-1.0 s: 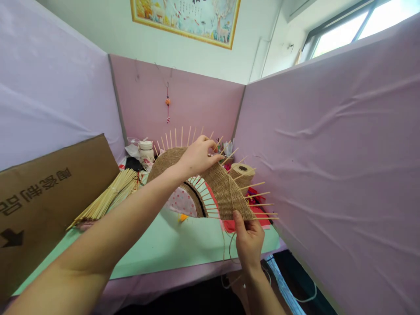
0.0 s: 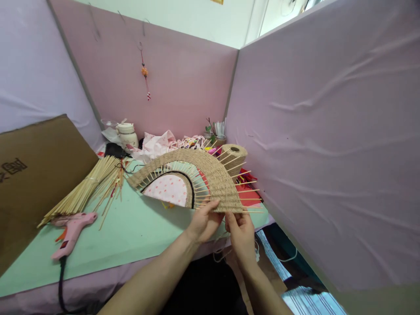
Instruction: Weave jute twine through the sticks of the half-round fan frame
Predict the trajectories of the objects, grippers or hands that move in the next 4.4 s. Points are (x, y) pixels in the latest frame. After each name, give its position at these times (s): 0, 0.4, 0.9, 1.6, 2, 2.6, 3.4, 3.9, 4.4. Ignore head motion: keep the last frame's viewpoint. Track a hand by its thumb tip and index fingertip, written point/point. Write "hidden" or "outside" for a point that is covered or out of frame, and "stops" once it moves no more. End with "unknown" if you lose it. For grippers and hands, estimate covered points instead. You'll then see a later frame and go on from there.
half-round woven fan frame: (192, 159) (188, 167) (187, 165) (187, 166) (187, 167) (188, 168) (189, 168) (189, 172) (189, 173)
jute twine strand: (226, 245) (233, 231) (245, 212) (238, 220) (238, 222) (232, 227) (231, 231) (206, 231) (225, 191)
left hand: (221, 200)/(222, 186) (208, 213)/(209, 195) (199, 211)/(202, 192) (199, 211)/(201, 192) (198, 210)/(200, 192) (198, 209)/(201, 192) (197, 207)/(200, 191) (201, 209)/(216, 211) (205, 214)/(208, 216)
right hand: (228, 210)/(229, 207) (235, 236)/(230, 233) (254, 218)/(248, 214) (246, 221)/(241, 225) (244, 226)/(238, 226) (236, 234)/(230, 230) (233, 233)/(224, 227) (205, 244)/(199, 248) (231, 194)/(225, 190)

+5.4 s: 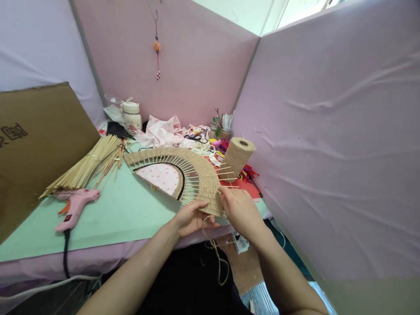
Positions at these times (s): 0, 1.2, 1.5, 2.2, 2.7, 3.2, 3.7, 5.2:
jute twine strand: (219, 192) (230, 222) (218, 230) (217, 222) (236, 218) (230, 219) (228, 208) (234, 203)
left hand: (209, 203)/(214, 203) (210, 203)/(215, 204) (210, 202)/(216, 202) (213, 208)/(220, 205) (213, 207)/(219, 204) (212, 206)/(217, 204) (212, 209)/(218, 204) (212, 211)/(217, 206)
right hand: (228, 195)/(221, 190) (232, 222)/(231, 229) (214, 224)/(213, 214) (215, 224)/(212, 232) (241, 221)/(239, 222) (229, 219)/(229, 227) (224, 204)/(222, 208) (235, 203)/(234, 205)

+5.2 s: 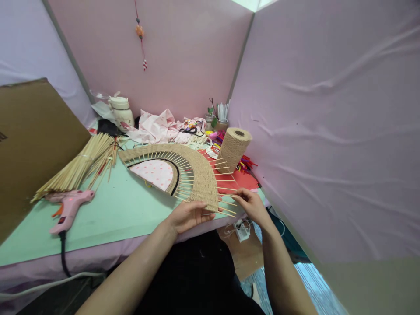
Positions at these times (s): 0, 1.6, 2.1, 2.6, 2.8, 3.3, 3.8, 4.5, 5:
half-round woven fan frame: (192, 157) (188, 157) (187, 157) (188, 158) (189, 159) (189, 159) (187, 162) stops
jute twine strand: (231, 195) (230, 181) (222, 178) (217, 184) (229, 189) (237, 199) (236, 196) (220, 200) (222, 209)
left hand: (207, 205)/(213, 200) (195, 206)/(211, 202) (195, 207)/(211, 200) (197, 207)/(213, 198) (200, 202)/(212, 197) (202, 206)/(204, 204) (202, 219)/(203, 215) (198, 215)/(201, 208) (199, 212)/(200, 209)
right hand: (231, 195)/(232, 197) (235, 181)/(232, 181) (221, 174)/(222, 177) (210, 179)/(208, 179) (226, 189)/(224, 183) (211, 222)/(212, 214) (212, 217)/(211, 201) (213, 214)/(214, 204) (208, 236)/(208, 235)

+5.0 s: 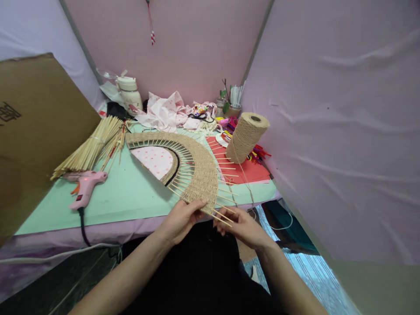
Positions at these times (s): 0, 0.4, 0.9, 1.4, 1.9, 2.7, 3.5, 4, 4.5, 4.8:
half-round woven fan frame: (196, 149) (196, 150) (196, 150) (192, 150) (186, 149) (197, 152) stops
pink hot glue gun: (86, 186) (86, 186) (86, 186) (86, 186) (85, 189) (172, 232) (184, 247) stops
left hand: (209, 199)/(210, 196) (212, 201)/(211, 201) (211, 201)/(212, 201) (194, 237)/(195, 240) (90, 200)/(77, 199) (163, 245)/(166, 253) (170, 261)/(181, 244) (171, 263)/(183, 247) stops
right hand: (217, 223)/(217, 221) (211, 212)/(213, 218) (212, 214)/(217, 221) (212, 216)/(216, 225) (212, 217)/(217, 227) (216, 215)/(217, 222) stops

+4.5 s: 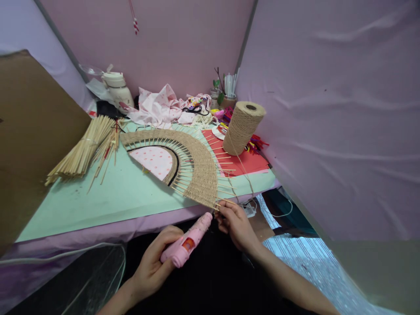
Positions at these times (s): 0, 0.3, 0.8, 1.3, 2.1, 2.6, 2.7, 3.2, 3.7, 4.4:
pink hot glue gun: (188, 242) (188, 242) (187, 243) (178, 242) (84, 194) stops
jute twine strand: (233, 188) (233, 188) (233, 188) (232, 189) (228, 190) (232, 187) (232, 187) (232, 185) (232, 187) (227, 168)
left hand: (174, 257)/(184, 241) (174, 257)/(183, 242) (175, 257)/(184, 243) (168, 256)/(174, 240) (104, 202)/(86, 195) (206, 185)/(202, 190) (205, 184)/(201, 191) (214, 181)/(207, 189) (215, 182)/(209, 192) (207, 181)/(197, 191)
right hand: (217, 207)/(218, 213) (217, 207)/(218, 213) (217, 207)/(218, 213) (217, 206)/(219, 214) (216, 206)/(219, 214) (222, 209)/(218, 208) (225, 210)/(223, 207) (229, 195)/(231, 198) (220, 205)/(224, 198) (219, 169)/(220, 162)

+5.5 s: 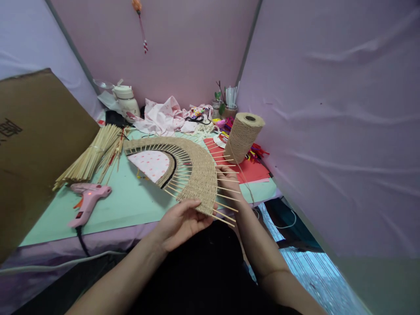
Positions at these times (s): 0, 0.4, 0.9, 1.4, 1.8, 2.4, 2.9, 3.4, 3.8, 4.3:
half-round woven fan frame: (194, 151) (192, 152) (185, 153) (184, 153) (182, 151) (189, 150) (188, 143) (180, 137) (178, 138) (177, 131)
jute twine strand: (221, 173) (220, 174) (225, 174) (225, 172) (219, 167) (216, 161) (214, 150) (205, 142) (200, 140) (199, 135)
left hand: (203, 202)/(209, 197) (202, 204)/(208, 194) (190, 215)/(198, 209) (185, 217)/(193, 213) (181, 214)/(191, 207) (197, 216)/(208, 207) (204, 220)/(213, 227) (178, 153)/(173, 142) (184, 144)/(169, 122) (183, 146)/(176, 124)
right hand: (213, 168)/(212, 169) (216, 171)/(217, 174) (225, 174)/(227, 177) (228, 171)/(228, 175) (219, 165)/(218, 169) (206, 158)/(205, 161) (211, 147)/(206, 152) (203, 142)/(204, 148) (196, 139)/(198, 145) (194, 138)/(196, 141)

